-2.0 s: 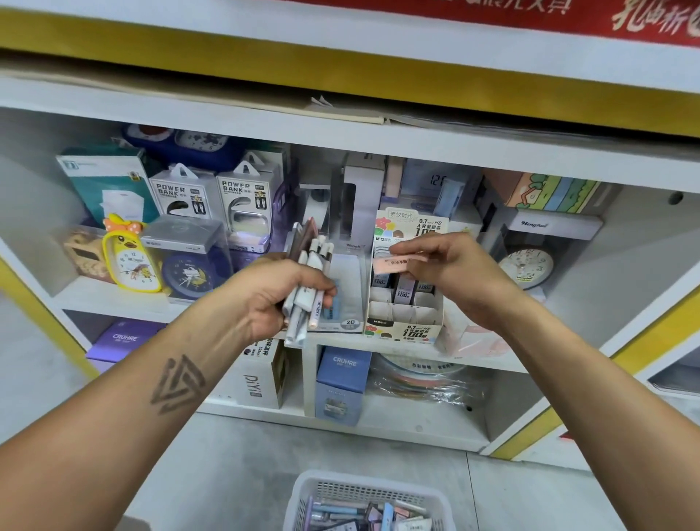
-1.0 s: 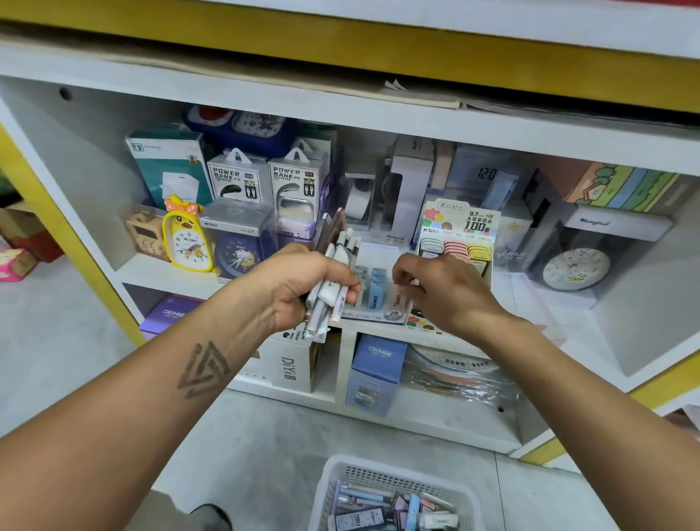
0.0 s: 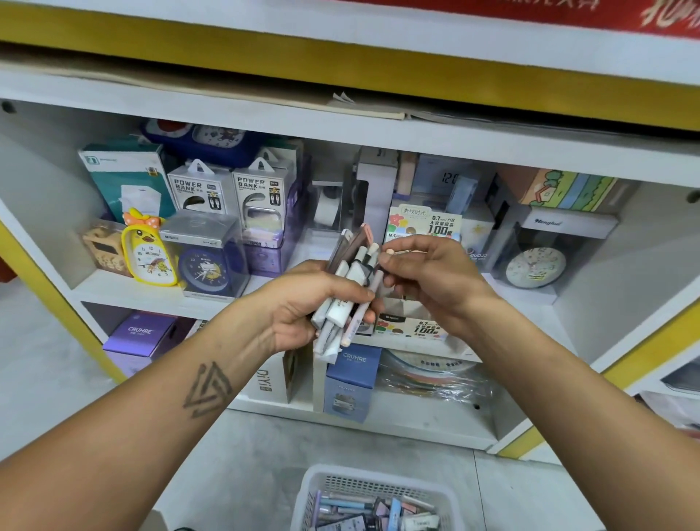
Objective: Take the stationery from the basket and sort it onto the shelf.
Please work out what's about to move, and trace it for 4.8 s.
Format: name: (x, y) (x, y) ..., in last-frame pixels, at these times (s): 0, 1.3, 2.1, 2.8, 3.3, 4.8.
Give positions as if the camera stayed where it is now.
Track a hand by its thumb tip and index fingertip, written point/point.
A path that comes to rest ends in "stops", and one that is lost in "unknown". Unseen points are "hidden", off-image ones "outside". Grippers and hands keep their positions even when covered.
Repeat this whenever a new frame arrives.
bunch of pens and lead cases: (347, 291) (395, 292) (404, 297) (431, 311) stops
pale pink mechanical pencil: (363, 307) (468, 270) hidden hidden (487, 268) (487, 268)
grey mechanical pencil: hidden hidden hidden (432, 325) (502, 266) (509, 265)
pink-capped lead case: (359, 243) (401, 245) (413, 250) (443, 263) stops
left hand: (370, 304)/(379, 292) (421, 305)/(422, 294) (429, 309)/(430, 297) (460, 320)/(462, 312) (451, 314)/(450, 303) (458, 312)/(458, 308)
right hand: (385, 259)/(387, 253) (490, 246)/(488, 253) (464, 327)/(471, 330) (470, 273)/(469, 278) (525, 241)/(527, 241) (528, 242)/(536, 235)

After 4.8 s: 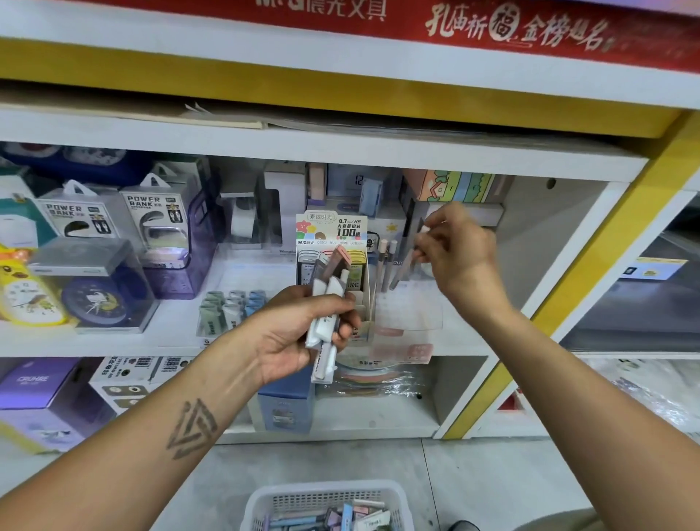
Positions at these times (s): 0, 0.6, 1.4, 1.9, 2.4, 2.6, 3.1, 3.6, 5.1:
bunch of pens and lead cases: (327, 313) (323, 311) (330, 316) (326, 313) (332, 311) (333, 311) (275, 313) (257, 314) (200, 322)
grey mechanical pencil: (408, 259) (386, 271) (419, 258) (395, 272) (382, 262) stops
pink-capped lead case: (335, 266) (336, 264) (340, 269) (338, 266) (344, 267) (347, 269) (360, 255) (340, 271) hidden
small white lead case: hidden hidden hidden hidden hidden hidden (280, 310) (263, 311) (255, 289)
small white lead case: hidden hidden hidden hidden hidden hidden (269, 359) (253, 360) (196, 371)
white-capped lead case: hidden hidden hidden hidden hidden hidden (271, 273) (252, 273) (202, 279)
left hand: (358, 312)/(359, 308) (353, 305)/(360, 304) (362, 309)/(364, 308) (357, 304)/(361, 306) (360, 292)/(366, 306) (364, 297)/(366, 307) (308, 292)/(312, 300) (289, 290)/(293, 299) (239, 306)/(243, 306)
right hand: (423, 237)/(426, 229) (393, 250)/(388, 253) (448, 223)/(447, 217) (410, 246)/(411, 246) (393, 252)/(387, 255) (362, 251)/(366, 260) (392, 238)/(387, 227) (351, 256)/(343, 253) (285, 276)/(270, 264)

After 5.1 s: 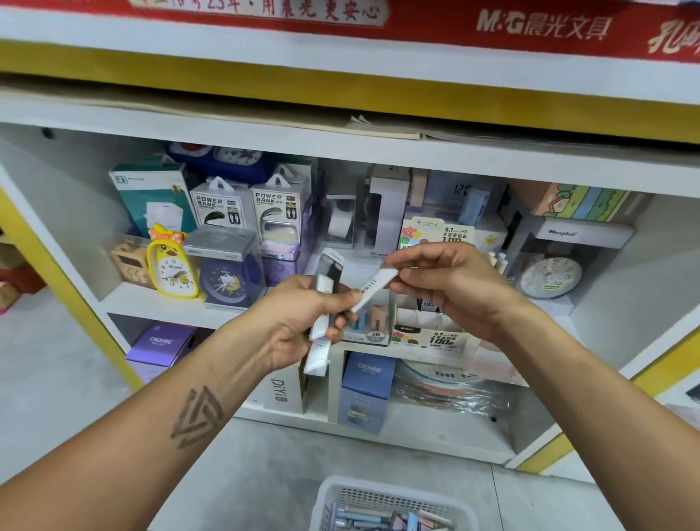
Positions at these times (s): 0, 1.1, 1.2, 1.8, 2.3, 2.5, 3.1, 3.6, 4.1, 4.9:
bunch of pens and lead cases: (324, 313) (298, 306) (299, 305) (315, 283) (315, 292) (321, 285) (321, 284) (326, 287) (330, 265) hidden
small white lead case: (318, 357) (300, 339) (302, 338) (338, 315) (363, 282) (372, 289) (389, 287) hidden hidden hidden
small white lead case: (320, 323) (299, 299) (301, 297) (325, 284) (314, 303) (318, 303) (327, 302) (335, 301) (351, 268) (383, 289)
white-capped lead case: (328, 274) (297, 265) (299, 263) (305, 258) (313, 266) (323, 267) (322, 282) (323, 281) (328, 261) (324, 294)
left hand: (361, 303)/(360, 303) (311, 276)/(323, 288) (312, 274)/(323, 286) (320, 252)/(337, 258) (336, 264)/(337, 281) (356, 287)/(350, 285) (334, 277)/(347, 286) (340, 285)/(347, 286) (345, 261)/(354, 251) (329, 287)/(336, 289)
right hand: (402, 280)/(390, 267) (383, 288)/(379, 289) (384, 290)/(380, 291) (338, 314)/(348, 291) (376, 296)/(368, 281) (380, 296)/(371, 275) (397, 275)/(393, 267) (392, 295)/(381, 296) (362, 279)/(351, 288) (390, 281)/(389, 285)

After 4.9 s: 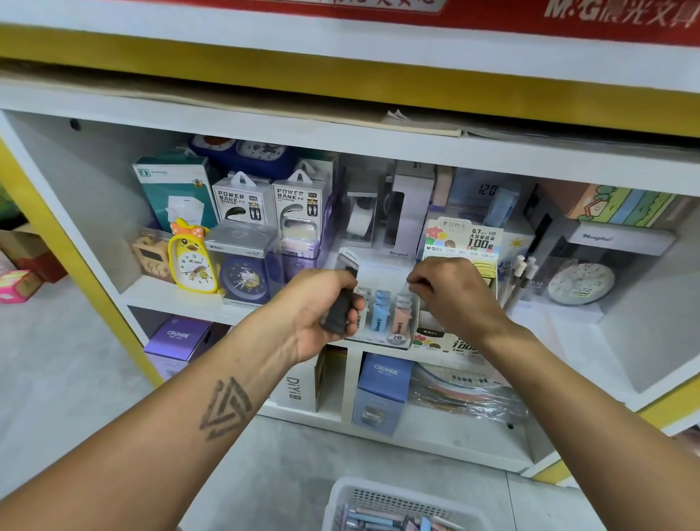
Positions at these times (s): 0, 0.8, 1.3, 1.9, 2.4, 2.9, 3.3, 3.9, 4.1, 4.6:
white-capped lead case: (342, 293) (414, 285) (437, 274) (430, 282) (426, 276) stops
left hand: (353, 287)/(361, 290) (417, 291)/(414, 273) (413, 343)/(423, 313) (410, 348)/(425, 314) (402, 449)/(408, 438) outside outside outside outside outside
right hand: (414, 283)/(412, 287) (447, 257)/(445, 252) (462, 259)/(462, 248) (447, 263)/(447, 265) (450, 440)/(429, 439) outside outside outside outside outside

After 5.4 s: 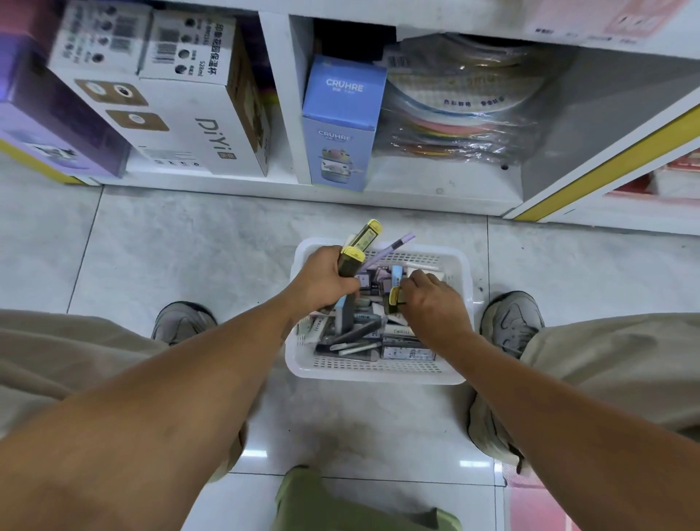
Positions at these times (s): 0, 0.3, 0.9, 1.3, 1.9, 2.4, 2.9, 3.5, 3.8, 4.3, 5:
yellow-capped lead case: (395, 298) (426, 280) outside outside outside hidden hidden hidden hidden hidden outside
white-capped clear lead case: (347, 314) (361, 307) (438, 162) outside outside outside outside outside outside outside outside
purple mechanical pencil: (387, 251) (409, 224) outside hidden hidden hidden hidden hidden hidden hidden hidden
yellow-capped lead case: (364, 237) (380, 203) outside hidden outside outside outside hidden hidden outside outside
yellow-capped dark lead case: (347, 270) (353, 244) (357, 14) outside outside outside outside outside outside outside outside
left hand: (357, 285)/(354, 272) (370, 267)/(363, 257) (459, 8)/outside outside outside outside outside outside outside outside outside
right hand: (408, 303)/(409, 290) (430, 270)/(428, 255) outside unknown

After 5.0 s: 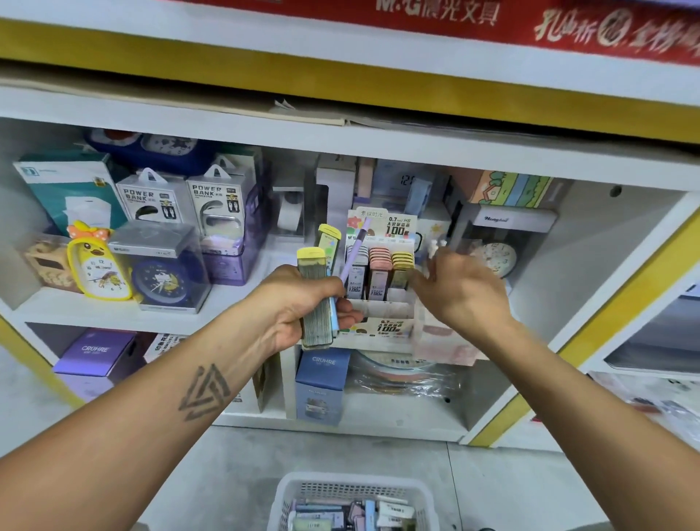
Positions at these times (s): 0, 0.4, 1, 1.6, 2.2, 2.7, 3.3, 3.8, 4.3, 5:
purple mechanical pencil: (352, 257) (387, 263) (461, 260) (451, 269) (445, 266) (445, 266) hidden hidden hidden hidden
yellow-capped lead case: (327, 244) (357, 258) (391, 263) (386, 267) (384, 269) (395, 277) (424, 252) (402, 279) (399, 279) hidden
yellow-capped dark lead case: (315, 297) (340, 309) (367, 312) (362, 315) (358, 318) (365, 325) (334, 313) (326, 306) (327, 307) (347, 324)
left hand: (347, 299)/(344, 299) (376, 311)/(372, 316) (405, 314)/(401, 320) (401, 316)/(394, 316) (396, 317)/(388, 317) (404, 330)/(402, 329) (369, 313)/(370, 310) (358, 309)/(361, 304) (360, 310)/(362, 307) (396, 319)/(385, 320)
right hand: (411, 274)/(433, 284) (425, 315)/(422, 306) (491, 223)/(493, 217) (466, 249)/(460, 251) (450, 254)/(446, 247) (425, 331)/(437, 338) (445, 228)/(444, 221) (411, 264)/(400, 256) (420, 275)/(405, 277) (357, 280)/(360, 273)

